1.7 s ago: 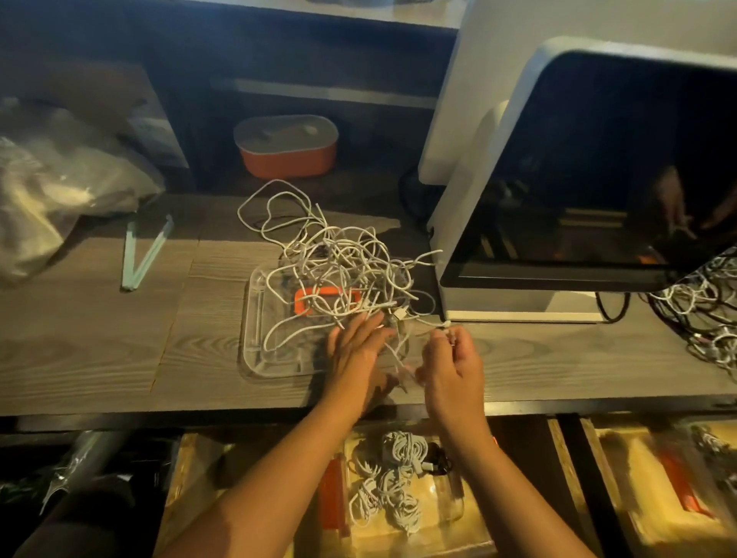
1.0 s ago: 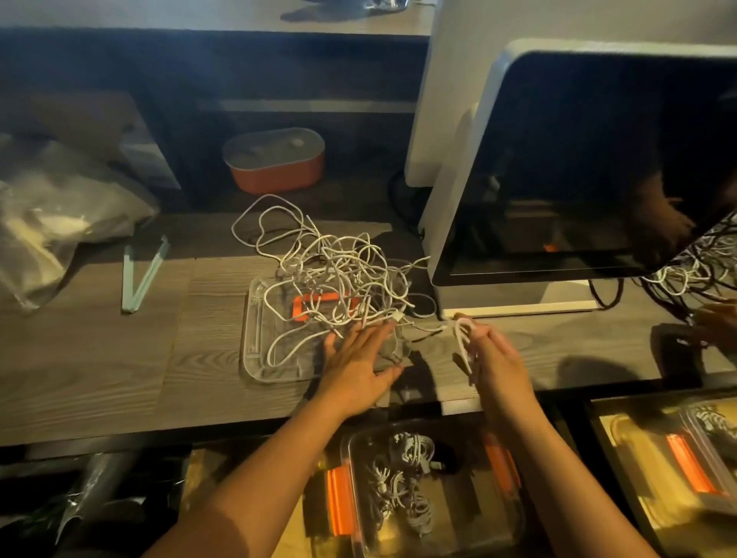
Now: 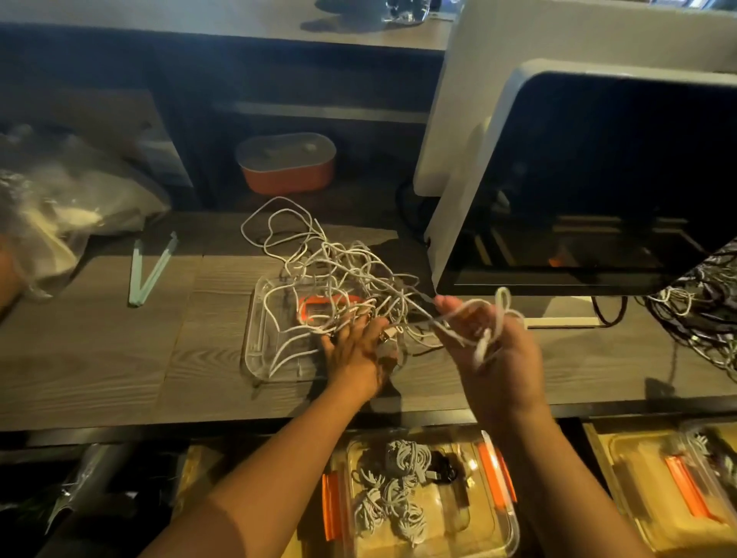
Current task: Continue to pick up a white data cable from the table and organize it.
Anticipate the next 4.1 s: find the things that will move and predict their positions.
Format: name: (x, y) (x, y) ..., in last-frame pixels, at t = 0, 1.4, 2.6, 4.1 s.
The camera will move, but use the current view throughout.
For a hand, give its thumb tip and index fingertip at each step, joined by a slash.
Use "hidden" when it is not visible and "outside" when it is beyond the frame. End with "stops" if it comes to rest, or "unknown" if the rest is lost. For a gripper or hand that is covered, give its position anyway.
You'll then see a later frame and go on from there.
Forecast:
white data cable: (489, 324) (452, 356) (434, 363) (441, 380)
left hand: (395, 347)/(387, 317) (394, 345)/(391, 308) (409, 314)/(396, 315) (421, 332)/(421, 339)
right hand: (467, 306)/(447, 309) (431, 344)/(424, 355) (422, 375)/(429, 382) (434, 335)/(426, 350)

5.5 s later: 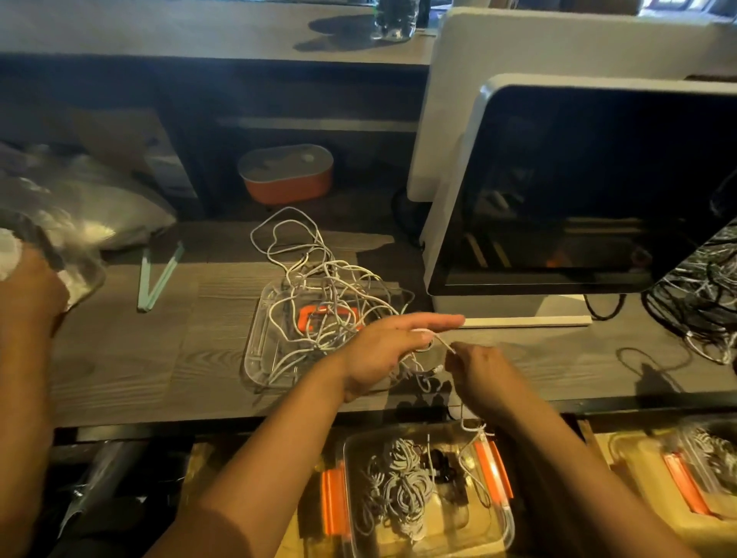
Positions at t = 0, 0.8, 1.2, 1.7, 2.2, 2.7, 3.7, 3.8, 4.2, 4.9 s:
white data cable: (449, 368) (425, 402) (460, 343) (418, 377) (373, 392) (421, 331) (426, 357) (435, 357) (430, 348) (448, 345)
left hand: (425, 332)/(460, 320) (385, 352)/(403, 352) (424, 382)/(399, 404) (404, 313)/(431, 310) (372, 272)/(380, 291) (417, 330)/(414, 304) (416, 306)/(418, 326) (427, 318)/(421, 338) (421, 358)/(446, 338) (426, 286)/(411, 311)
right hand: (448, 356)/(446, 364) (422, 375)/(425, 389) (484, 308)/(474, 334) (430, 362)/(425, 385) (382, 392)/(383, 402) (437, 319)/(426, 335) (427, 355)/(423, 363) (435, 357)/(439, 362) (451, 335)/(464, 344) (452, 348)/(448, 357)

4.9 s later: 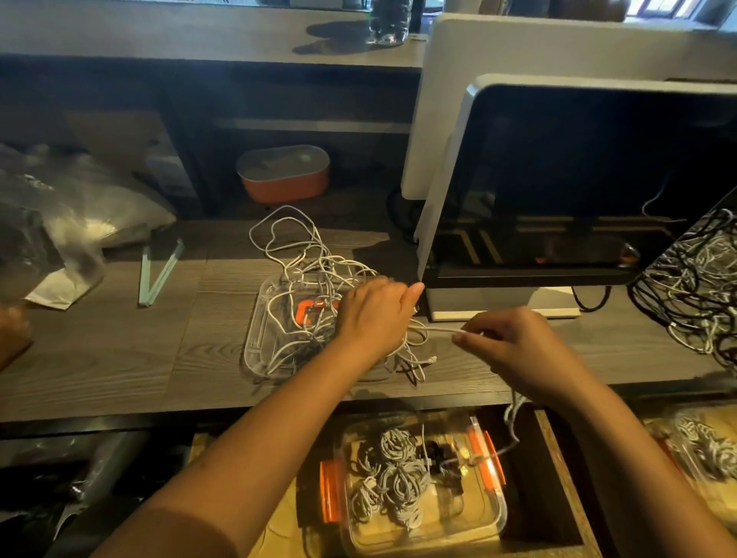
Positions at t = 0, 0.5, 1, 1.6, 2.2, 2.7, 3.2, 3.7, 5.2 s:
white data cable: (440, 330) (443, 333) (406, 343) (438, 339) (403, 347) (416, 322) (417, 333) (413, 346) (402, 334)
left hand: (419, 276)/(405, 301) (422, 350)/(442, 343) (393, 261)/(401, 253) (414, 369)/(414, 347) (376, 269)/(390, 265) (417, 310)/(402, 309) (431, 308)/(447, 287) (392, 286)/(393, 280) (429, 323)/(414, 328)
right hand: (444, 332)/(440, 341) (467, 319)/(467, 326) (402, 348)/(401, 359) (462, 329)/(463, 336) (385, 367)/(381, 365) (442, 316)/(430, 313) (437, 325)/(424, 342) (426, 341)/(419, 340) (432, 331)/(448, 337)

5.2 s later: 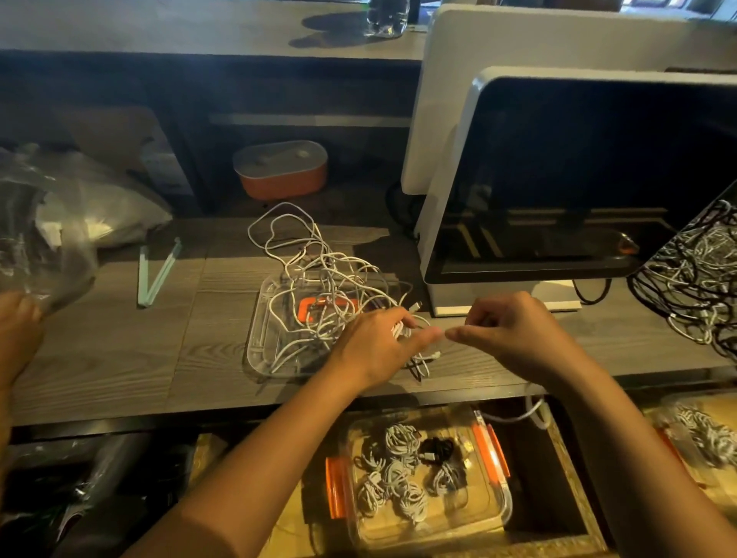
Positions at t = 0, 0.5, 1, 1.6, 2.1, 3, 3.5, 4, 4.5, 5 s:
white data cable: (409, 331) (411, 316) (424, 336) (425, 324) (404, 337) (433, 353) (453, 383) (400, 323) (406, 358) (420, 358)
left hand: (436, 320)/(420, 325) (417, 285)/(438, 269) (428, 295)/(429, 285) (418, 289)/(432, 307) (387, 291)/(393, 337) (424, 300)/(422, 347) (452, 316)/(440, 370) (372, 276)/(389, 318) (393, 313)/(391, 355) (409, 309)/(422, 352)
right hand: (439, 329)/(455, 334) (419, 323)/(414, 352) (397, 351)/(409, 328) (424, 326)/(418, 328) (424, 335)/(415, 345) (433, 331)/(428, 303) (438, 335)/(424, 303) (371, 364)/(376, 380) (395, 347)/(397, 352) (413, 334)/(413, 347)

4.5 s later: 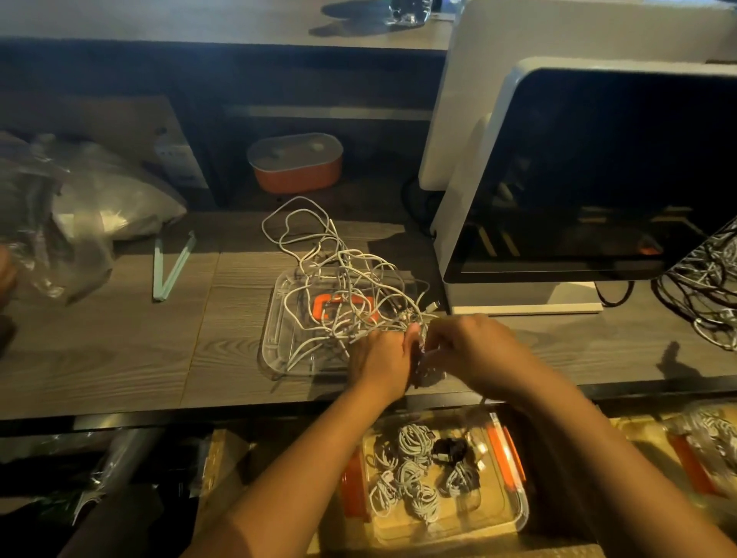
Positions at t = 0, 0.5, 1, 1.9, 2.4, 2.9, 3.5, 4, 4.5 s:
white data cable: (426, 360) (443, 361) (412, 344) (440, 363) (392, 325) (385, 317) (451, 359) (425, 338) (420, 333)
left hand: (413, 313)/(409, 356) (431, 310)/(444, 354) (398, 295)/(395, 335) (440, 312)/(451, 353) (361, 287)/(381, 309) (346, 291)/(376, 319) (447, 311)/(444, 354) (419, 299)/(456, 319) (407, 307)/(433, 315)
right hand: (415, 348)/(417, 354) (436, 337)/(435, 350) (409, 358)/(400, 364) (411, 349)/(412, 341) (393, 377)/(381, 360) (419, 340)/(394, 334) (457, 294)/(452, 313) (447, 319)/(437, 333) (434, 326)/(424, 340)

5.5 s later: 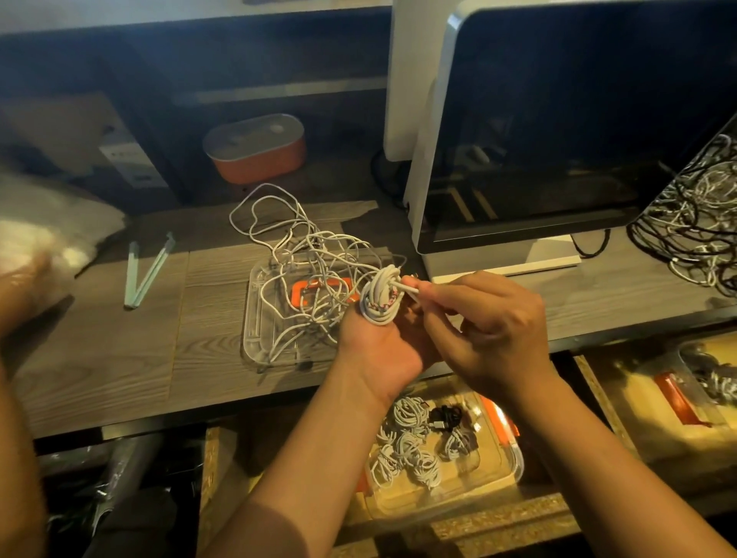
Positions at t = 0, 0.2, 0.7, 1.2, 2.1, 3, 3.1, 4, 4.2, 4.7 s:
white data cable: (381, 295) (379, 296) (387, 293) (403, 301) (401, 312) (405, 311) (403, 312) stops
left hand: (388, 276)/(425, 286) (391, 278)/(414, 284) (361, 260)/(398, 272) (370, 251)/(405, 273) (353, 263)/(390, 302) (378, 272)/(407, 286) (379, 275)/(408, 286) (379, 273)/(417, 296) (358, 269)/(391, 303) (357, 276)/(389, 318)
right hand: (417, 298)/(415, 286) (414, 304)/(416, 299) (405, 306)/(401, 293) (416, 311)/(403, 294) (403, 322)/(395, 309) (397, 324)/(406, 286) (397, 324)/(407, 285) (402, 324)/(421, 303) (400, 327)/(401, 304) (400, 332)/(382, 320)

